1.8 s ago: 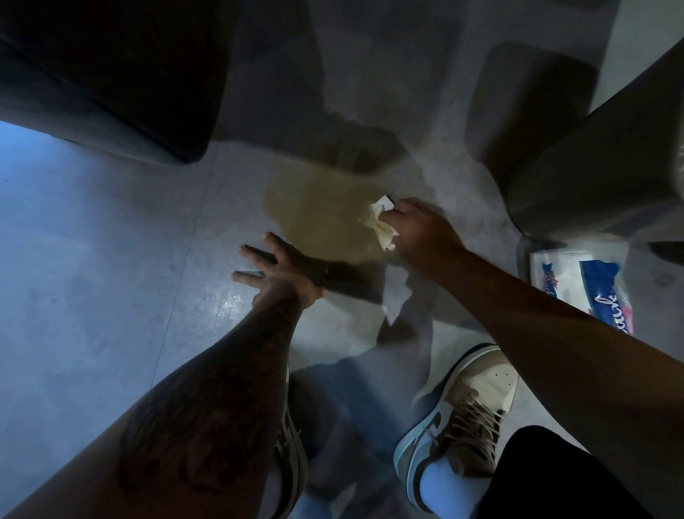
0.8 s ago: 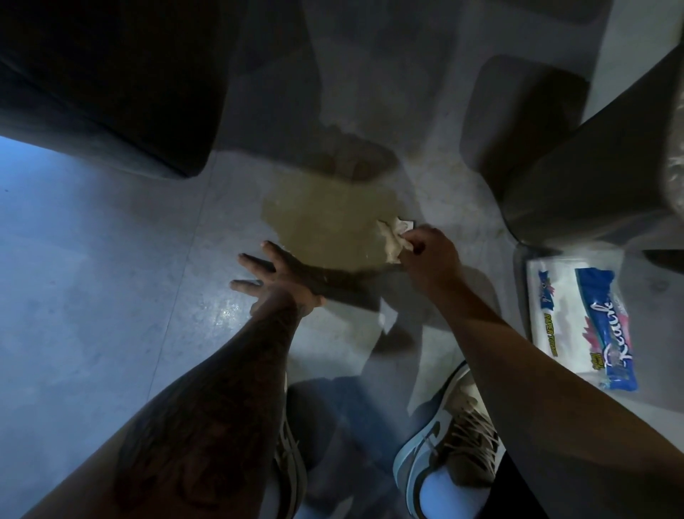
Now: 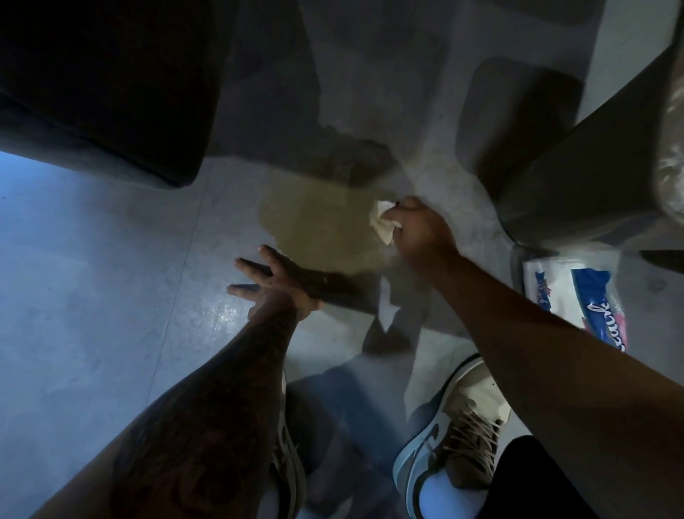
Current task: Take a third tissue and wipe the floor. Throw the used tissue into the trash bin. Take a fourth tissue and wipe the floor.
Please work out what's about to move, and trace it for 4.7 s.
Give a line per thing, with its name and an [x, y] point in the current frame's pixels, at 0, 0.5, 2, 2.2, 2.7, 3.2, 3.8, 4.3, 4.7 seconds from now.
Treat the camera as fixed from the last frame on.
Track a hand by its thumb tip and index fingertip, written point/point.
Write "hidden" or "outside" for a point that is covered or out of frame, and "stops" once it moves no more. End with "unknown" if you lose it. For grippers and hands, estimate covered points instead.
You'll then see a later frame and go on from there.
small soaked crumpled tissue: [383, 222] [382, 249] hidden hidden hidden hidden hidden hidden hidden
blue and white tissue pack: [577, 297] [577, 297] [634, 356] [597, 321] [572, 311] [578, 309] [591, 329] [600, 312] [586, 314]
left hand: [319, 304]/[263, 246] [302, 285]/[272, 257] [655, 312]/[629, 301] [604, 336]/[594, 328] [580, 336]/[569, 328] [590, 343]/[587, 328] [620, 368]/[621, 335] [625, 398]/[616, 334] [622, 373]/[622, 316]
right hand: [391, 223]/[386, 219] [384, 259]/[385, 253] [658, 328]/[659, 338] [582, 331]/[579, 329] [553, 328]/[568, 322] [562, 323]/[583, 334] [630, 345]/[638, 342] outside outside

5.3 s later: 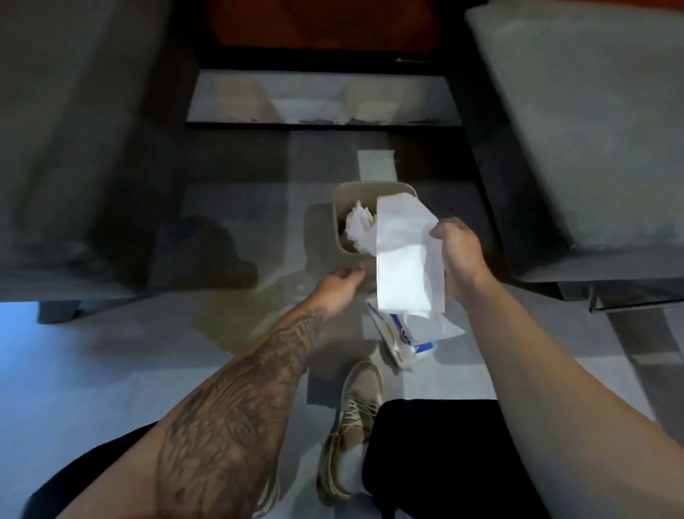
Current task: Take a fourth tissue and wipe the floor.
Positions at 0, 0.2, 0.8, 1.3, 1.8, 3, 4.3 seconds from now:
stack of white tissue sheets: [409, 257] [360, 234] [172, 250] [206, 184] [180, 229] [130, 247] [202, 270]
left hand: [366, 263]/[357, 271] [310, 238]/[327, 264] [94, 254]/[101, 253] [102, 225]/[115, 229] [84, 194]/[132, 194] [87, 215]/[94, 222] [152, 250]/[164, 246]
right hand: [430, 228]/[426, 225] [393, 211]/[378, 208] [260, 178]/[266, 172] [217, 146]/[216, 154] [231, 159]/[233, 166] [312, 125]/[313, 139] [223, 245]/[234, 239]

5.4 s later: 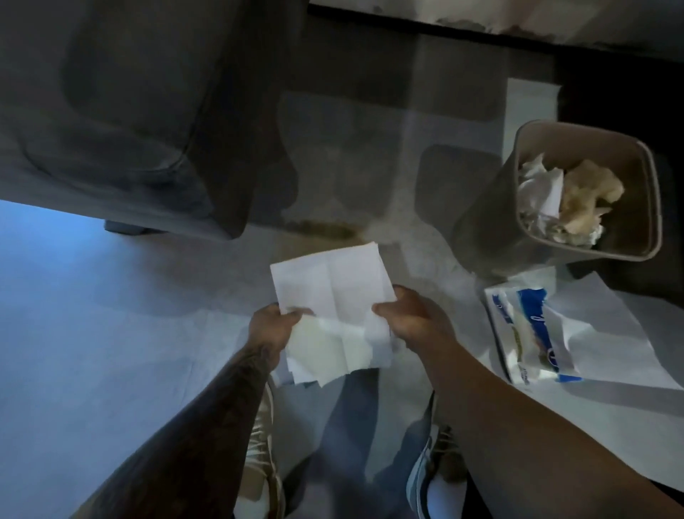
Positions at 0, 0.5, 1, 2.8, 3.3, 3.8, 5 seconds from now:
stack of white tissue sheets: [332, 312] [326, 264] [321, 261] [313, 276] [337, 259] [339, 264] [281, 251]
left hand: [304, 318]/[302, 316] [282, 272]/[282, 271] [291, 329]/[250, 286] unknown
right hand: [375, 305]/[379, 296] [359, 257]/[372, 241] [311, 282]/[312, 251] [330, 275]/[325, 269] [346, 266]/[349, 252] [348, 276]/[341, 265] [284, 251]/[279, 235]

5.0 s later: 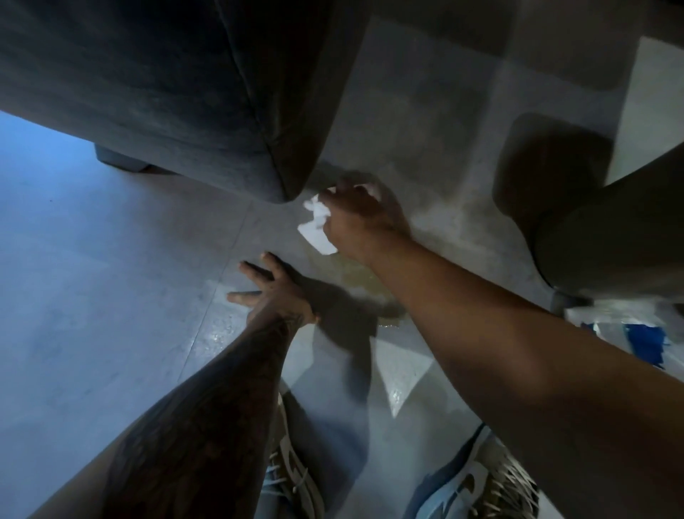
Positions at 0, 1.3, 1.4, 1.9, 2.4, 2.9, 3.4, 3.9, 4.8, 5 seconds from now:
stack of white tissue sheets: [320, 223] [372, 238] [387, 240] [388, 246] [375, 243] [419, 310] [381, 260] [377, 269] outside outside
left hand: [320, 320]/[265, 253] [316, 319]/[267, 255] [318, 320]/[269, 255] [317, 318]/[269, 255] [318, 316]/[269, 254] [318, 319]/[269, 254] [318, 318]/[267, 253] [316, 311]/[274, 256] outside outside
right hand: [324, 224]/[319, 201] [376, 241]/[382, 232] [391, 239]/[405, 229] [400, 259]/[391, 237] [379, 245]/[385, 241] [426, 321]/[424, 310] [386, 276]/[384, 262] [383, 277]/[377, 269] outside outside

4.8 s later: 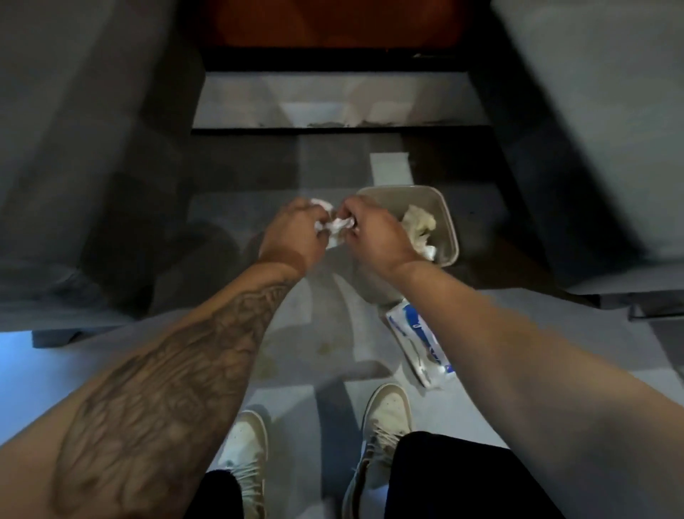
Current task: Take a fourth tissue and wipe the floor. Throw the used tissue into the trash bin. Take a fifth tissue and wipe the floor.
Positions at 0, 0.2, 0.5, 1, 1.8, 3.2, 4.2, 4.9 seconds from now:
blue and white tissue pack: [419, 342] [419, 342] [419, 342] [419, 342] [419, 342] [422, 342] [426, 331] [434, 330]
stack of white tissue sheets: [333, 224] [387, 212] [394, 242] [394, 242] [394, 242] [394, 242] [394, 242] hidden
loose white tissue sheets: [449, 326] [449, 326] [449, 326] [449, 326] [464, 318] [318, 239] [302, 267] [328, 240]
left hand: [321, 236]/[326, 224] [378, 236]/[382, 220] [394, 264]/[396, 258] [401, 293]/[388, 272] [447, 307]/[433, 296] [300, 233]/[302, 230] [293, 250]/[289, 243] [314, 230]/[319, 224]
right hand: [349, 236]/[342, 223] [401, 225]/[393, 215] [397, 258]/[399, 262] [437, 273]/[432, 263] [488, 317]/[481, 310] [436, 329]/[428, 332] [423, 346]/[433, 342] [450, 320]/[447, 319]

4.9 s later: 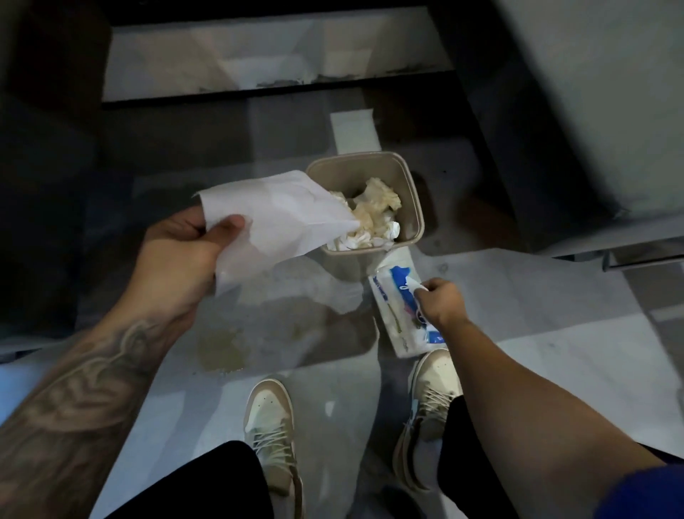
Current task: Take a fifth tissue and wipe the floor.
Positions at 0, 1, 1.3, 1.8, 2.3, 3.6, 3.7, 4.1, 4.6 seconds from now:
loose white tissue sheets: [276, 223] [270, 255] [402, 203] [137, 448] outside outside outside outside outside
left hand: [240, 220]/[245, 212] [232, 215]/[243, 227] [201, 252]/[218, 250] [34, 408]/[153, 340] outside/[23, 339] outside outside outside outside
right hand: [420, 293]/[418, 292] [469, 204]/[469, 205] [466, 126]/[460, 145] [368, 248]/[366, 262] [120, 283]/[132, 274] [50, 189]/[71, 185] outside/[14, 209] [104, 155]/[132, 170] outside

